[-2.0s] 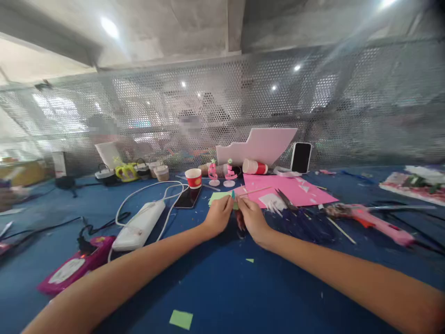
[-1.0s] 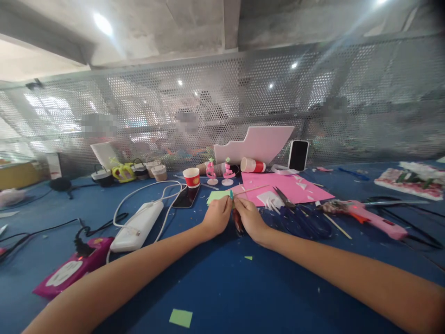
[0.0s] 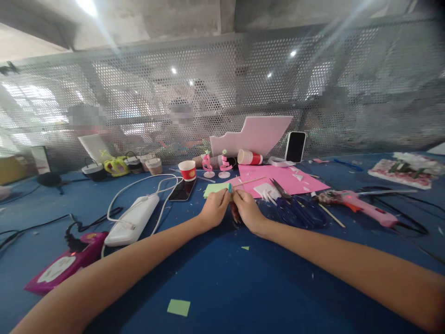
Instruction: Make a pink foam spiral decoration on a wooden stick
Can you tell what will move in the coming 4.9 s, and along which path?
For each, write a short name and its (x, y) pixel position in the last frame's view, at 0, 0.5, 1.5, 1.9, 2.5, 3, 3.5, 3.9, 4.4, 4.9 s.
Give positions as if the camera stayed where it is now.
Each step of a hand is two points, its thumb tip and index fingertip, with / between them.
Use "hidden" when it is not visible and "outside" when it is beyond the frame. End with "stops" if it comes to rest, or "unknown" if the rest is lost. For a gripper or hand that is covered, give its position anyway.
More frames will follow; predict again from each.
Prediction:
small green foam piece: (229, 195) (227, 193) (234, 198) (235, 208) (235, 208) (235, 209) (233, 206) (235, 201) stops
left hand: (230, 191)/(225, 203) (228, 185)/(223, 200) (230, 190)/(228, 206) (227, 200)/(228, 207) (229, 204)/(229, 211) (231, 206)/(231, 212) (232, 197)/(226, 208) (234, 193)/(228, 206) (233, 193)/(233, 202) (234, 193)/(231, 204)
right hand: (229, 187)/(233, 202) (229, 191)/(232, 201) (233, 199)/(234, 203) (236, 211)/(234, 210) (235, 214)/(235, 211) (235, 212)/(234, 211) (230, 210)/(236, 214) (240, 195)/(241, 202) (237, 196)/(239, 202) (240, 191)/(241, 203)

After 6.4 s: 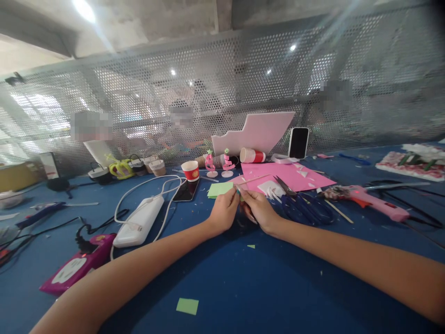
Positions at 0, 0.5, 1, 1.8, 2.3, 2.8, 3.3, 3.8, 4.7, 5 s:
left hand: (239, 192)/(237, 204) (241, 189)/(237, 201) (238, 190)/(235, 202) (236, 191)/(235, 202) (239, 189)/(237, 202) (237, 186)/(233, 203) (241, 203)/(232, 199) (230, 193)/(230, 202) (241, 190)/(236, 203) (233, 186)/(234, 200)
right hand: (239, 189)/(245, 206) (239, 189)/(245, 204) (241, 187)/(242, 201) (238, 190)/(244, 203) (237, 194)/(243, 204) (243, 186)/(246, 198) (252, 183)/(256, 195) (252, 182)/(256, 195) (242, 188)/(243, 200) (241, 189)/(245, 202)

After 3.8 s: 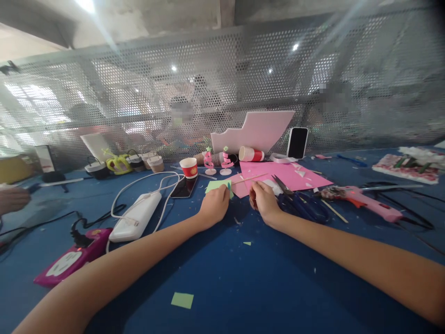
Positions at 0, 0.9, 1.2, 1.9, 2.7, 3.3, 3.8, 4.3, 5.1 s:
left hand: (228, 191)/(228, 200) (239, 188)/(234, 200) (231, 183)/(232, 198) (235, 185)/(229, 199) (238, 190)/(236, 201) (237, 189)/(235, 201) (235, 190)/(230, 201) stops
right hand: (250, 180)/(254, 193) (240, 185)/(241, 197) (239, 187)/(242, 199) (239, 191)/(241, 200) (236, 197)/(239, 200) (241, 193)/(242, 203) (239, 191)/(238, 195) (237, 190)/(239, 201) (239, 189)/(240, 200)

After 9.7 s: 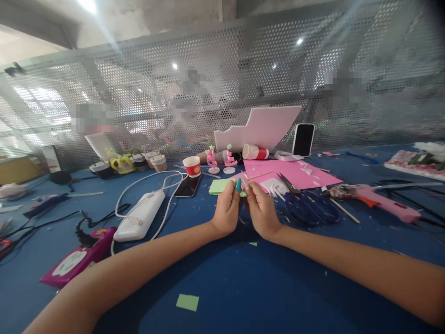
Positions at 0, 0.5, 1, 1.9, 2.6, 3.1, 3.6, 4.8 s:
right hand: (245, 187)/(246, 198) (245, 189)/(246, 199) (246, 187)/(249, 200) (242, 189)/(245, 201) (242, 185)/(244, 199) (250, 176)/(252, 195) (247, 185)/(249, 199) (248, 187)/(251, 201)

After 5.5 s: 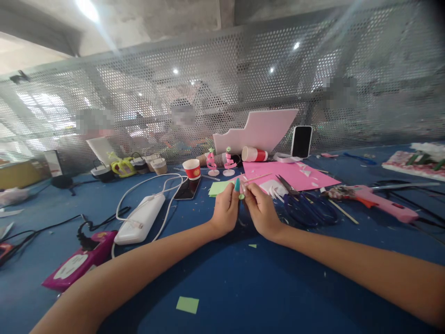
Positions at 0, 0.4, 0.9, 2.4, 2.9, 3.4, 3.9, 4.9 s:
left hand: (239, 188)/(237, 198) (238, 189)/(238, 199) (236, 187)/(236, 198) (242, 186)/(241, 199) (239, 187)/(238, 198) (239, 192)/(243, 199) (247, 189)/(248, 200) (224, 181)/(223, 181)

